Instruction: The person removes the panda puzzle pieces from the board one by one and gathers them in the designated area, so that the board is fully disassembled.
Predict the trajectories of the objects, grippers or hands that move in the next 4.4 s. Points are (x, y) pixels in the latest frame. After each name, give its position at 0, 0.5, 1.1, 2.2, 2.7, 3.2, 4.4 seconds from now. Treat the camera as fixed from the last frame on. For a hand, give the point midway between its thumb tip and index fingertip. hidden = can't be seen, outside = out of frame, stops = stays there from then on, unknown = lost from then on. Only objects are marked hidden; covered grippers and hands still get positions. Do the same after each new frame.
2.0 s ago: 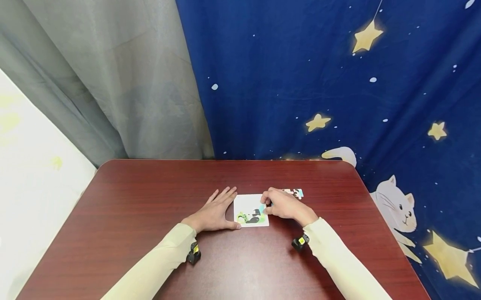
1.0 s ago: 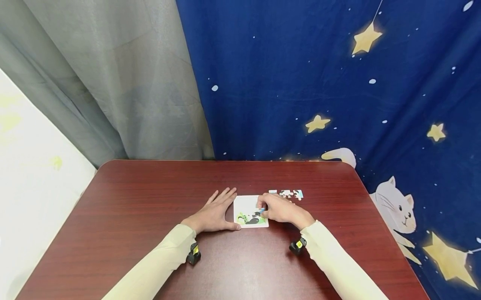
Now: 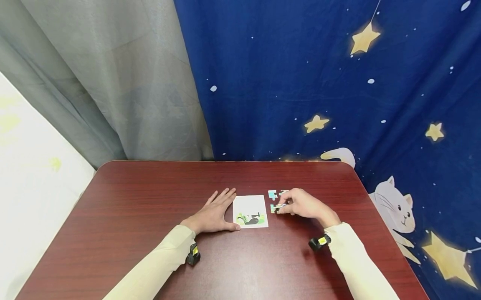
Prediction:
blue, black and white puzzle edge piece: (280, 206) (302, 205) stops
right hand: (276, 213) (299, 207) (301, 204) (253, 209) (239, 218) (237, 220) (247, 211)

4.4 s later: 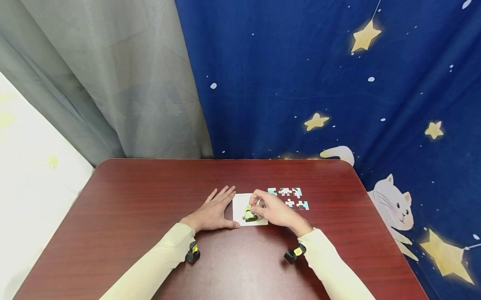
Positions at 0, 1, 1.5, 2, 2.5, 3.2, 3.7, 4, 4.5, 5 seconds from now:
pale yellow-green puzzle corner piece: (248, 214) (281, 223) stops
black and green puzzle edge piece: (254, 219) (254, 219) (254, 219) (254, 219) (254, 219) (250, 218) (250, 217) (250, 219) (262, 216) (287, 222)
right hand: (246, 209) (276, 219) (274, 219) (272, 214) (249, 216) (248, 219) (249, 217) (250, 218) (263, 215) (288, 221)

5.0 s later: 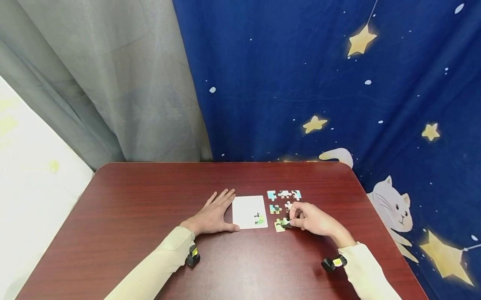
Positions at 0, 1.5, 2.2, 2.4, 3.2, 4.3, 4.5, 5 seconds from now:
bright green puzzle corner piece: (260, 220) (260, 220) (260, 220) (260, 220) (260, 220) (309, 221) (313, 223) (311, 224)
right hand: (288, 223) (280, 213) (255, 216) (254, 216) (256, 214) (306, 214) stops

